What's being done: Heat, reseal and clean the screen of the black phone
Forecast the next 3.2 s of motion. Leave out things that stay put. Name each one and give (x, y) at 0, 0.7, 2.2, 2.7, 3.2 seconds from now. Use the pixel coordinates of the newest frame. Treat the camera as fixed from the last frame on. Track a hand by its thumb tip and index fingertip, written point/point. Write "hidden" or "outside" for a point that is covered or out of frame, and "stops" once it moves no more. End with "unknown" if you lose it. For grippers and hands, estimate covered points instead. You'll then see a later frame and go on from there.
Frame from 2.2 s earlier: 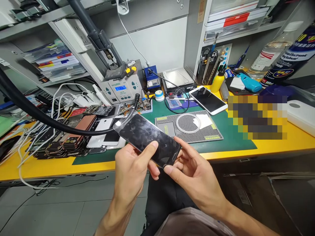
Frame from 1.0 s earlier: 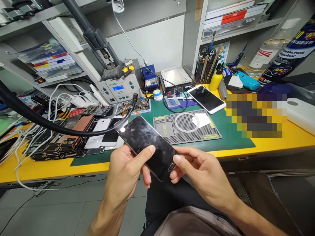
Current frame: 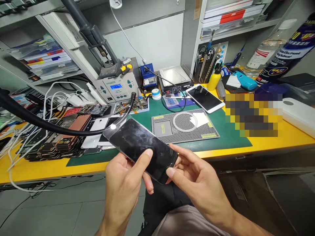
black phone: (143, 149) (139, 151) (139, 155) (140, 156) (142, 157)
left hand: (153, 149)/(147, 158) (150, 153)/(146, 164) (150, 154)/(146, 166) (150, 154)/(146, 162) (150, 153)/(146, 164)
right hand: (167, 166)/(168, 145) (174, 155)/(166, 168) (178, 149)/(167, 182) (169, 157)/(165, 183) (162, 182)/(163, 181)

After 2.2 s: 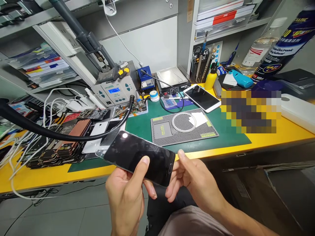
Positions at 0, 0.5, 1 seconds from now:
right hand: (177, 150)/(168, 183) (168, 159)/(166, 185) (162, 184)/(164, 183)

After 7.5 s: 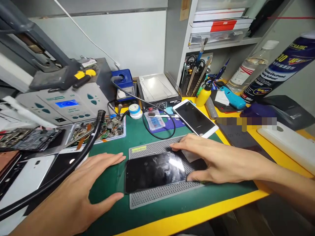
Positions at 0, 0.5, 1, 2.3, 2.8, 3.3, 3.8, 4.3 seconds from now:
left hand: (118, 190)/(121, 157) (117, 192)/(116, 161) (116, 193)/(116, 163) unknown

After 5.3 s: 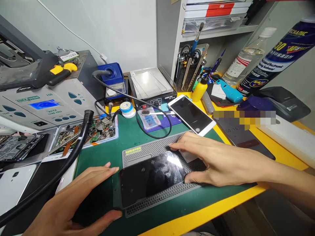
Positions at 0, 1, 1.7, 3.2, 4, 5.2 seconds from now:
black phone: (155, 177) (157, 175) (151, 182) (150, 182) (149, 182) (147, 183)
small white cleaning cloth: (188, 156) (188, 156) (188, 156) (121, 186) (116, 182) (156, 183)
left hand: (114, 204)/(113, 173) (114, 211)/(115, 173) (120, 200)/(121, 172) (121, 207)/(121, 173) (121, 208)/(121, 171) (122, 205)/(122, 171)
right hand: (188, 181)/(170, 148) (188, 179)/(168, 148) (206, 153)/(198, 141) (132, 235)/(126, 188) (126, 228)/(121, 186) (151, 235)/(141, 195)

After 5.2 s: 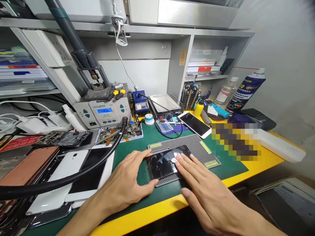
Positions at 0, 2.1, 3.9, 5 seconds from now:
black phone: (170, 163) (173, 160) (172, 159) (178, 154)
small white cleaning cloth: (177, 159) (199, 152) stops
right hand: (176, 194)/(167, 167) (206, 168)/(197, 156) stops

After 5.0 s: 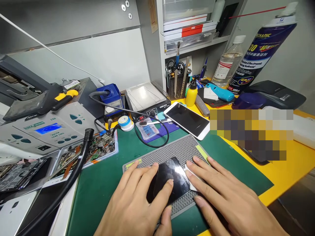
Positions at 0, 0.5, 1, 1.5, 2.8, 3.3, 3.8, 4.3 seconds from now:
black phone: (160, 185) (159, 189) (155, 199) (148, 206) (147, 204) (146, 209) (156, 196) (155, 199)
small white cleaning cloth: (190, 178) (190, 178) (194, 182) (173, 199) (119, 215) (174, 188) (175, 187) (176, 187)
left hand: (161, 203)/(171, 183) (167, 205)/(174, 165) (129, 227)/(134, 180) (117, 233)/(122, 188) (111, 233)/(118, 197) (132, 224)/(136, 191) (161, 206)/(154, 163) (152, 213)/(147, 168)
right hand: (203, 196)/(188, 177) (204, 199)/(188, 177) (204, 199)/(189, 177) (188, 217)/(170, 204) outside/(115, 235) (190, 228)/(171, 198) (190, 229)/(172, 196) (190, 229)/(173, 196)

